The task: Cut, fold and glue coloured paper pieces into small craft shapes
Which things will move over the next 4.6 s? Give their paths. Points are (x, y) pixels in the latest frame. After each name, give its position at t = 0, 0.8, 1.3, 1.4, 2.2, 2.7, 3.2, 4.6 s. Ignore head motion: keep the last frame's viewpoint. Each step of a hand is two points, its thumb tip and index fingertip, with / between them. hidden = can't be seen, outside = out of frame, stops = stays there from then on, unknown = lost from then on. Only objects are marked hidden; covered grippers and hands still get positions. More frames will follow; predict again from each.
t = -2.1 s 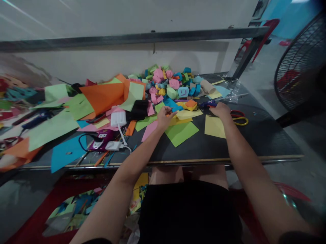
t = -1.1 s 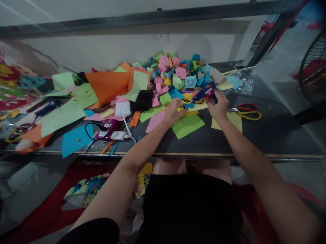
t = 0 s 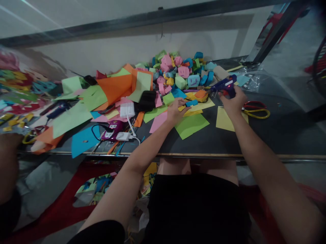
dark blue glue gun: (225, 85) (209, 92) (219, 86) (226, 84) (236, 95) stops
small blue paper piece: (192, 103) (194, 105) (192, 105) (192, 105) (181, 96) (185, 99) (186, 97) hidden
orange and yellow paper box: (201, 96) (201, 96) (201, 96) (201, 96) (202, 93) (208, 93) (211, 91) (196, 105)
left hand: (191, 107)/(184, 102) (192, 109)/(188, 101) (192, 108)/(187, 100) (192, 108)/(187, 100) (178, 99)/(172, 95) (183, 100)/(179, 99) (185, 101)/(180, 99) (189, 108)/(190, 105)
right hand: (220, 93)/(227, 85) (207, 98)/(212, 88) (215, 93)/(222, 85) (220, 90)/(229, 83) (196, 99)/(202, 88) (209, 94)/(211, 91) (214, 93)/(211, 90) (194, 107)/(194, 100)

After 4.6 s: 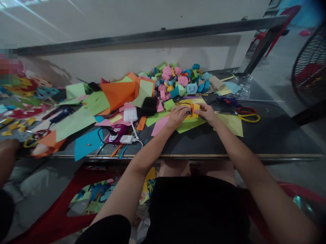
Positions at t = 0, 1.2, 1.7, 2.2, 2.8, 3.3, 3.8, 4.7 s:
left hand: (189, 113)/(189, 110) (188, 115)/(192, 110) (185, 112)/(188, 102) (189, 116)/(192, 106) (188, 113)/(191, 104) (189, 115)/(192, 106) stops
right hand: (193, 111)/(193, 106) (193, 112)/(192, 109) (199, 108)/(196, 105) (199, 107)/(196, 104) (197, 111)/(196, 100) (197, 112)/(196, 101) (197, 114)/(197, 101) (198, 112)/(200, 100)

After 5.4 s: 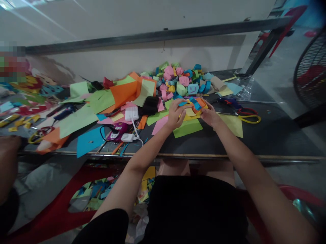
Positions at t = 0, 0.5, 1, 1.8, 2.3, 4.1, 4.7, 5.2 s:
orange and yellow paper box: (199, 105) (198, 106) (194, 102) (189, 96) (172, 76) outside (187, 63) hidden
right hand: (198, 109)/(200, 101) (198, 110)/(201, 101) (200, 103)/(198, 105) (202, 99)/(199, 106) (193, 108)/(195, 111) (188, 116)/(185, 112) (191, 113)/(188, 115) (195, 108)/(192, 114)

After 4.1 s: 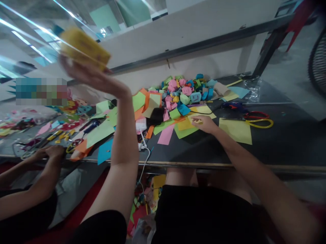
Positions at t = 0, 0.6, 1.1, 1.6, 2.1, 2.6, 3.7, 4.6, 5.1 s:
orange and yellow paper box: (85, 50) (187, 75) hidden hidden hidden hidden hidden hidden hidden
lime green paper square: (186, 131) (186, 131) (186, 131) (186, 131) (186, 131) (186, 131) (197, 107) (188, 118) (185, 115)
pale yellow paper sheet: (200, 118) (200, 118) (200, 118) (198, 116) (201, 110) (196, 112) (201, 122) stops
golden yellow paper sheet: (184, 124) (184, 124) (184, 124) (184, 124) (189, 118) (191, 121) (181, 135) stops
left hand: (84, 64)/(67, 54) (155, 86)/(156, 87) (177, 115)/(177, 109) (174, 113)/(175, 106) (188, 118)/(186, 112) (185, 125)/(187, 124) (184, 125)/(184, 122) (184, 114)/(183, 115) (181, 112)/(178, 117)
right hand: (192, 124)/(189, 119) (194, 120)/(192, 122) (198, 116)/(196, 121) (195, 124)/(196, 117) (209, 110)/(207, 110) (204, 113)/(204, 113) (217, 105)/(215, 103) (207, 108)/(208, 104) (194, 125)/(193, 125)

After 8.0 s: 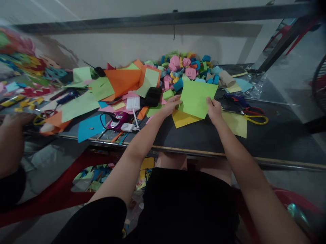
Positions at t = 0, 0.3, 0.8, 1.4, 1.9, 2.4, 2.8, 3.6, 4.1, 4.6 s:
lime green paper square: (197, 98) (187, 103) (179, 103) (185, 105) (189, 111) (188, 110) (187, 110) (199, 105) (194, 105) (193, 106)
left hand: (185, 101)/(185, 97) (183, 97)/(180, 100) (179, 98)/(175, 99) (182, 101)/(182, 100) (183, 101)/(180, 105) (181, 101)/(179, 105) (182, 101)/(179, 106) (178, 91)/(187, 97) (193, 105)/(189, 100) (192, 105)/(189, 101)
right hand: (206, 98)/(208, 108) (210, 95)/(200, 95) (192, 114)/(189, 98) (187, 116)/(183, 107) (187, 120)/(186, 113) (193, 131)/(186, 119) (190, 119)/(191, 119) (203, 98)/(205, 98) (201, 99)/(201, 102) (201, 99)/(201, 101)

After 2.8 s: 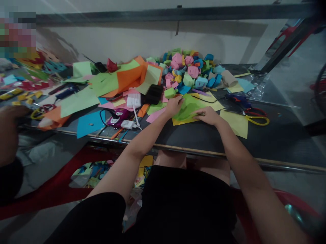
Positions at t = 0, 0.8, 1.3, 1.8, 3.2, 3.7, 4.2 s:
lime green paper square: (188, 108) (200, 105) (195, 104) stops
left hand: (184, 100)/(180, 104) (180, 89)/(189, 95) (194, 104)/(191, 99) (193, 103)/(190, 99) (194, 103)/(192, 100) (195, 103)/(192, 106) (187, 94)/(184, 97)
right hand: (191, 118)/(191, 118) (205, 97)/(207, 97) (203, 98)/(202, 101) (203, 98)/(202, 100) (205, 97)/(203, 99) (206, 96)/(205, 97) (204, 97)/(203, 100)

